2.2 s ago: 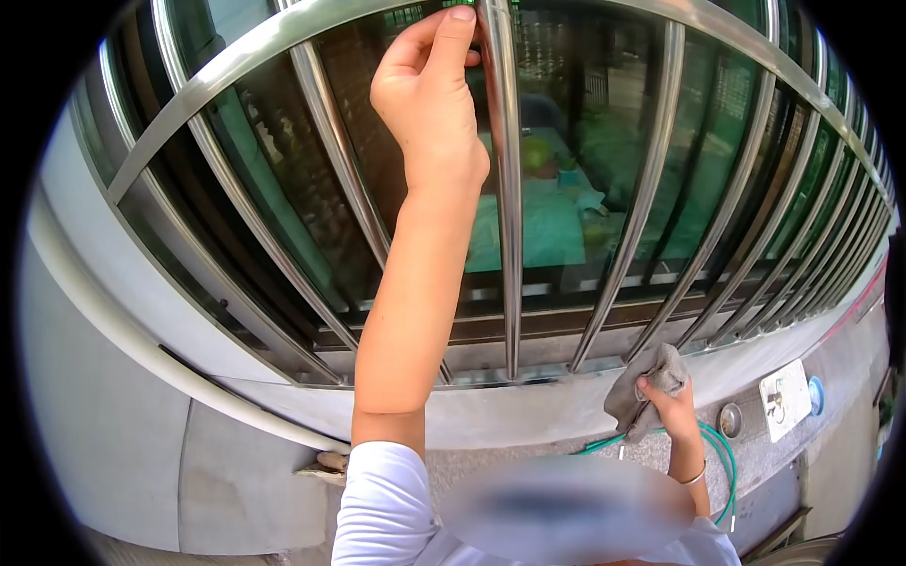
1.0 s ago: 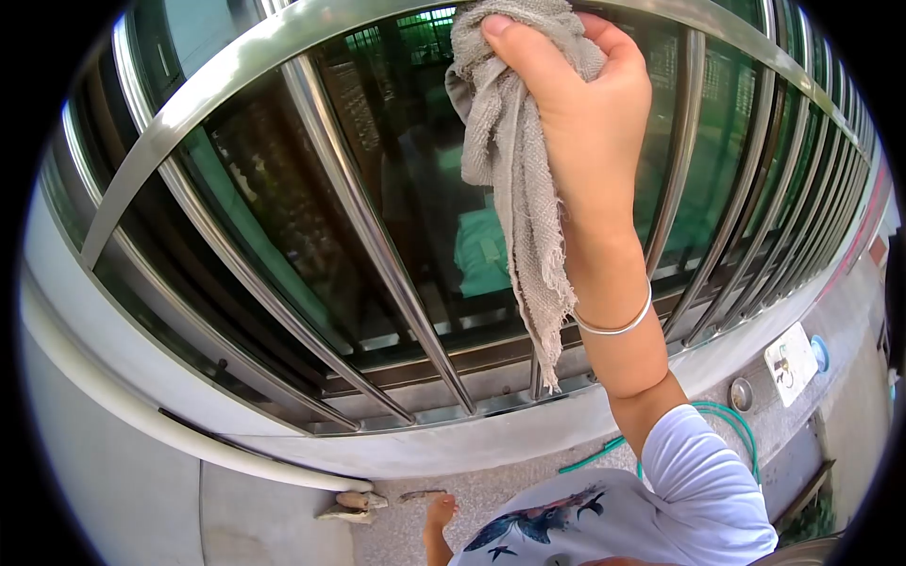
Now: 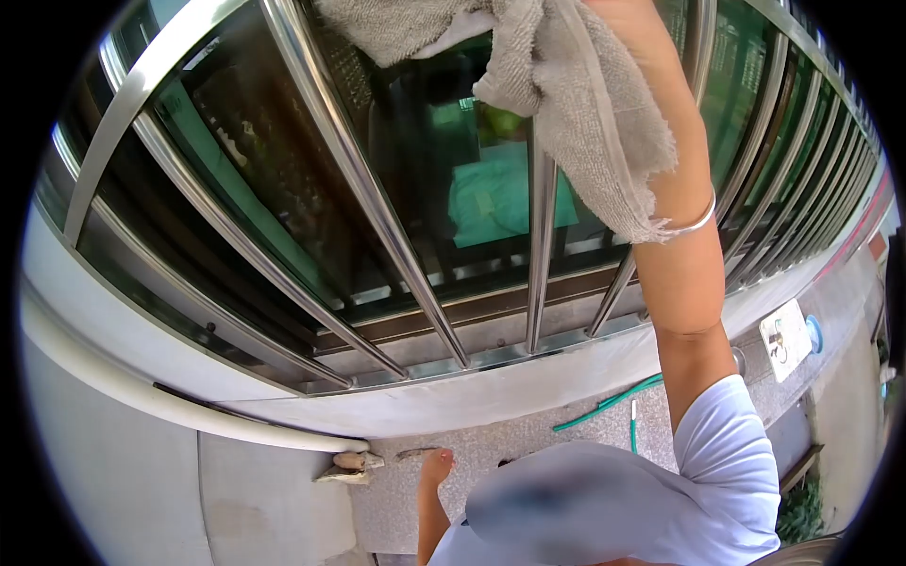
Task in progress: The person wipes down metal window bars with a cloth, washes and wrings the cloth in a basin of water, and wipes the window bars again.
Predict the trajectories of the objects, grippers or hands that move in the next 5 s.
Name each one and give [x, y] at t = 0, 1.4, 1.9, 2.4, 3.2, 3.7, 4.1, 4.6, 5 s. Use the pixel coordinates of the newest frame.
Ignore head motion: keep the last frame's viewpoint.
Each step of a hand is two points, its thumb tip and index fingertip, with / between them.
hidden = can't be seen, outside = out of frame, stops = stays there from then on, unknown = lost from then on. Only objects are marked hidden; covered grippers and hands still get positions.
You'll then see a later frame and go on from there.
gray cleaning cloth: [566, 85] [502, 356] [501, 418] [506, 367] [499, 387] [499, 366] [533, 374] [477, 382] [486, 327]
left hand: [450, 452]/[450, 454] [501, 374]/[491, 348] [504, 413]/[484, 400] [526, 372]/[518, 347] [499, 389]/[484, 374] [514, 369]/[513, 345] [521, 381]/[520, 360] [455, 393]/[457, 369] [460, 321]/[445, 325]
right hand: outside [666, 407]/[661, 403] [707, 385]/[700, 387] [698, 380]/[690, 382] [672, 368]/[665, 370] [678, 378]/[671, 379] [670, 377]/[663, 379] [629, 356]/[623, 359] [617, 370]/[610, 371]

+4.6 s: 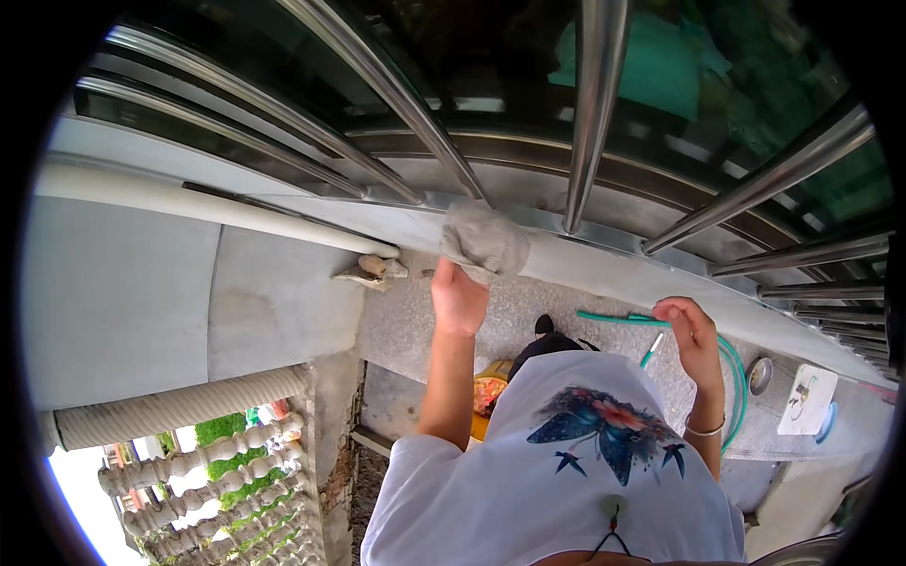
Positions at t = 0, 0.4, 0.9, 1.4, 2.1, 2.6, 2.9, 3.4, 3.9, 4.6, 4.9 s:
gray cleaning cloth: [484, 241] [531, 180] [606, 196] [532, 233] [770, 284] [746, 237] [798, 320] [679, 206] [785, 344] [746, 264] [722, 331]
left hand: [450, 244]/[468, 216] [499, 161]/[485, 160] [607, 174]/[609, 175] [504, 236]/[516, 210] [610, 199]/[573, 162] [587, 180]/[563, 163] [585, 181]/[563, 167] [592, 182]/[572, 168] [599, 185]/[579, 174] stops
right hand: [672, 309]/[663, 307] [651, 314]/[643, 310] [691, 341]/[684, 334] [703, 356]/[702, 340] [770, 292]/[763, 273] [755, 251]/[758, 240] [820, 351]/[831, 322] [684, 221]/[725, 198] [800, 357]/[810, 323] [746, 261]/[772, 246] [714, 353]/[719, 342]

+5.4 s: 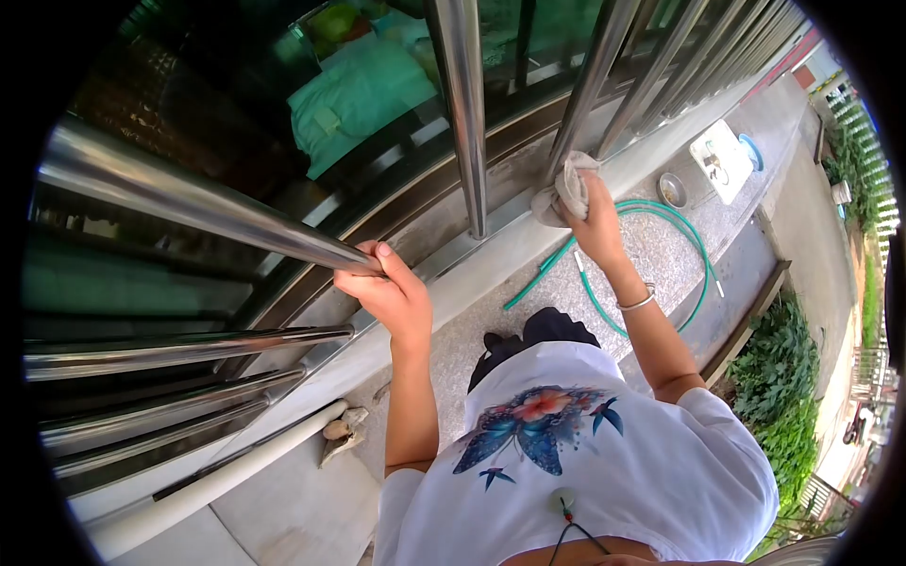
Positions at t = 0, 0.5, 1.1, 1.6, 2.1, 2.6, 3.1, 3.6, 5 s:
gray cleaning cloth: [565, 191] [519, 222] [624, 203] [744, 58] hidden hidden [630, 27] [613, 213] [488, 3]
left hand: [384, 250]/[357, 250] [379, 245]/[362, 251] [433, 261]/[393, 263] [466, 160]/[445, 168] [472, 158]/[455, 172] [463, 163]/[448, 171] [470, 160]/[450, 168] [627, 227]/[604, 189] outside
right hand: [574, 206]/[582, 174] [527, 251]/[515, 226] [627, 202]/[612, 188] [738, 74]/[744, 17] unknown

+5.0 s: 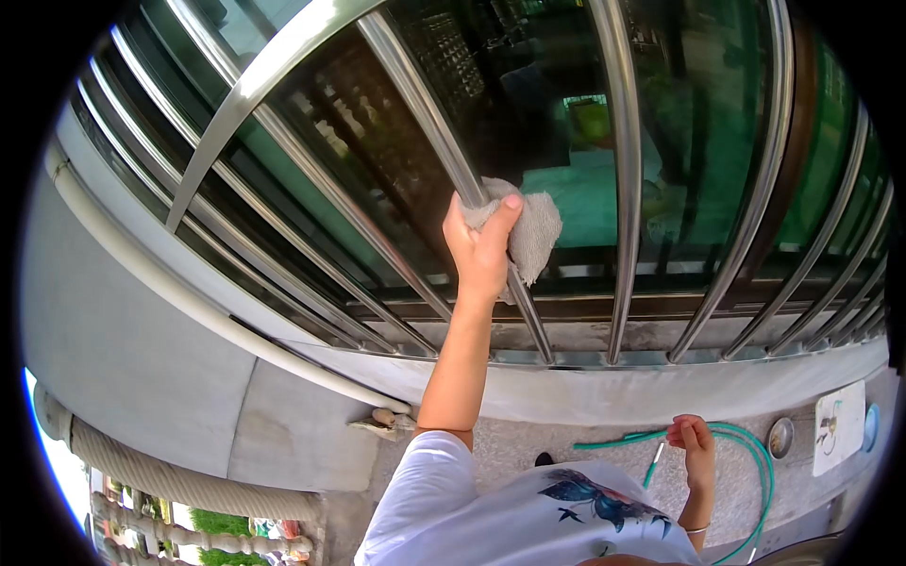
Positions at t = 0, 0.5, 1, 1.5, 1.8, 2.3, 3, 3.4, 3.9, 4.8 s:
gray cleaning cloth: [515, 233] [545, 358] [565, 371] [683, 440] [665, 371] [686, 408] [708, 358] [714, 357] [695, 355] [754, 346]
left hand: [512, 196]/[501, 192] [553, 356]/[535, 347] [560, 379]/[563, 357] [673, 435]/[673, 416] [614, 366]/[611, 350] [610, 345]/[607, 329] [637, 326]/[630, 326] [630, 324]/[624, 324] [630, 324]/[625, 328] [624, 318]/[622, 327]
right hand: [686, 420]/[677, 422] [689, 423]/[679, 424] [721, 457]/[710, 458] [678, 462]/[697, 429] [666, 402]/[669, 368] [689, 415]/[692, 385] [716, 381]/[718, 353] [715, 387]/[724, 358] [697, 378]/[697, 345] [753, 371]/[758, 339]

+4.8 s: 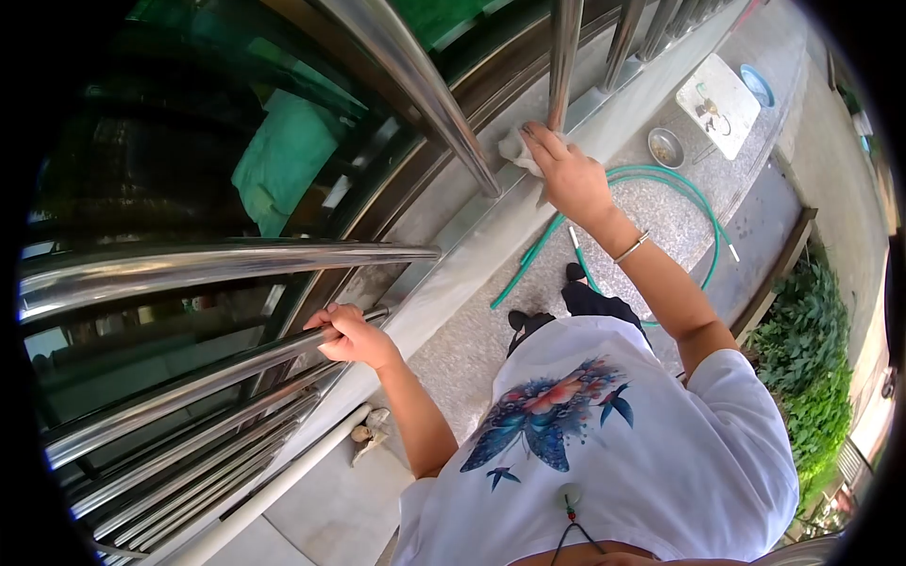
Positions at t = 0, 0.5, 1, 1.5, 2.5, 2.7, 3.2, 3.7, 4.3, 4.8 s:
gray cleaning cloth: [524, 150] [527, 158] [579, 163] [575, 132] hidden hidden [550, 129] hidden [543, 128] [598, 217]
left hand: [328, 307]/[336, 315] [334, 310]/[341, 318] [329, 312]/[327, 312] [324, 311]/[326, 312] [326, 312]/[330, 318] [326, 309]/[330, 317] [325, 309]/[329, 314] [323, 311]/[325, 315] [345, 314]/[330, 329] [563, 224]/[543, 198]
right hand: [548, 175]/[521, 140] [557, 186]/[536, 149] [608, 179]/[600, 136] [597, 138]/[569, 113] unknown

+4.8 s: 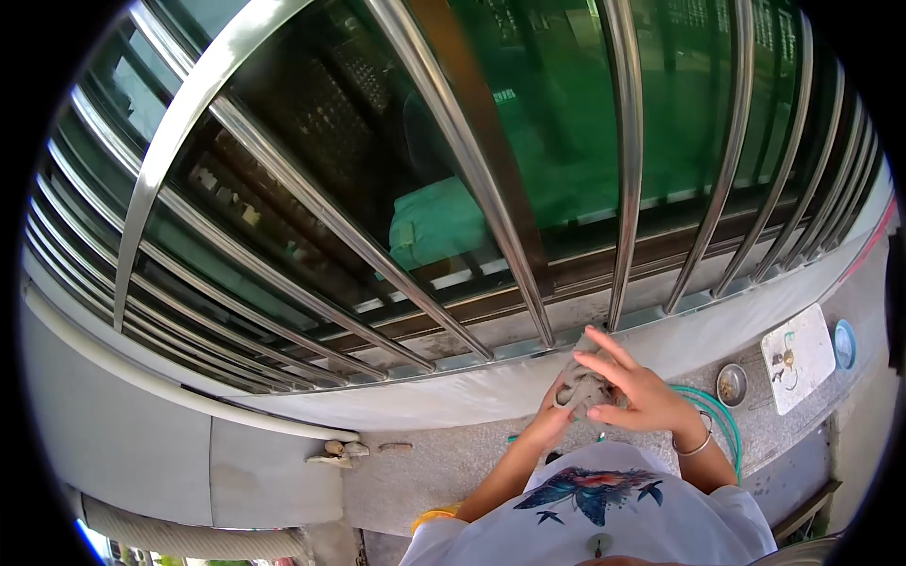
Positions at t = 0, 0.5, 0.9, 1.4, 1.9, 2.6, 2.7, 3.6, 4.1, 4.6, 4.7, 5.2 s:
gray cleaning cloth: [585, 385] [408, 112] [545, 339] [638, 374] [683, 305] [722, 328] [690, 301] [685, 314] [708, 297] [740, 332] [737, 305] [742, 288]
left hand: [569, 383]/[570, 361] [441, 79]/[405, 57] [552, 344]/[528, 324] [649, 384]/[636, 357] [631, 292]/[605, 270] [624, 256]/[609, 247] stops
right hand: [614, 378]/[611, 346] [705, 363]/[696, 367] [695, 372]/[687, 376] [679, 382]/[667, 376] [688, 331]/[687, 297] [724, 339]/[727, 309] [694, 330]/[691, 297] [693, 337]/[687, 301] [706, 324]/[709, 288] [736, 331]/[744, 309] [737, 319]/[744, 293] [751, 326]/[753, 297]

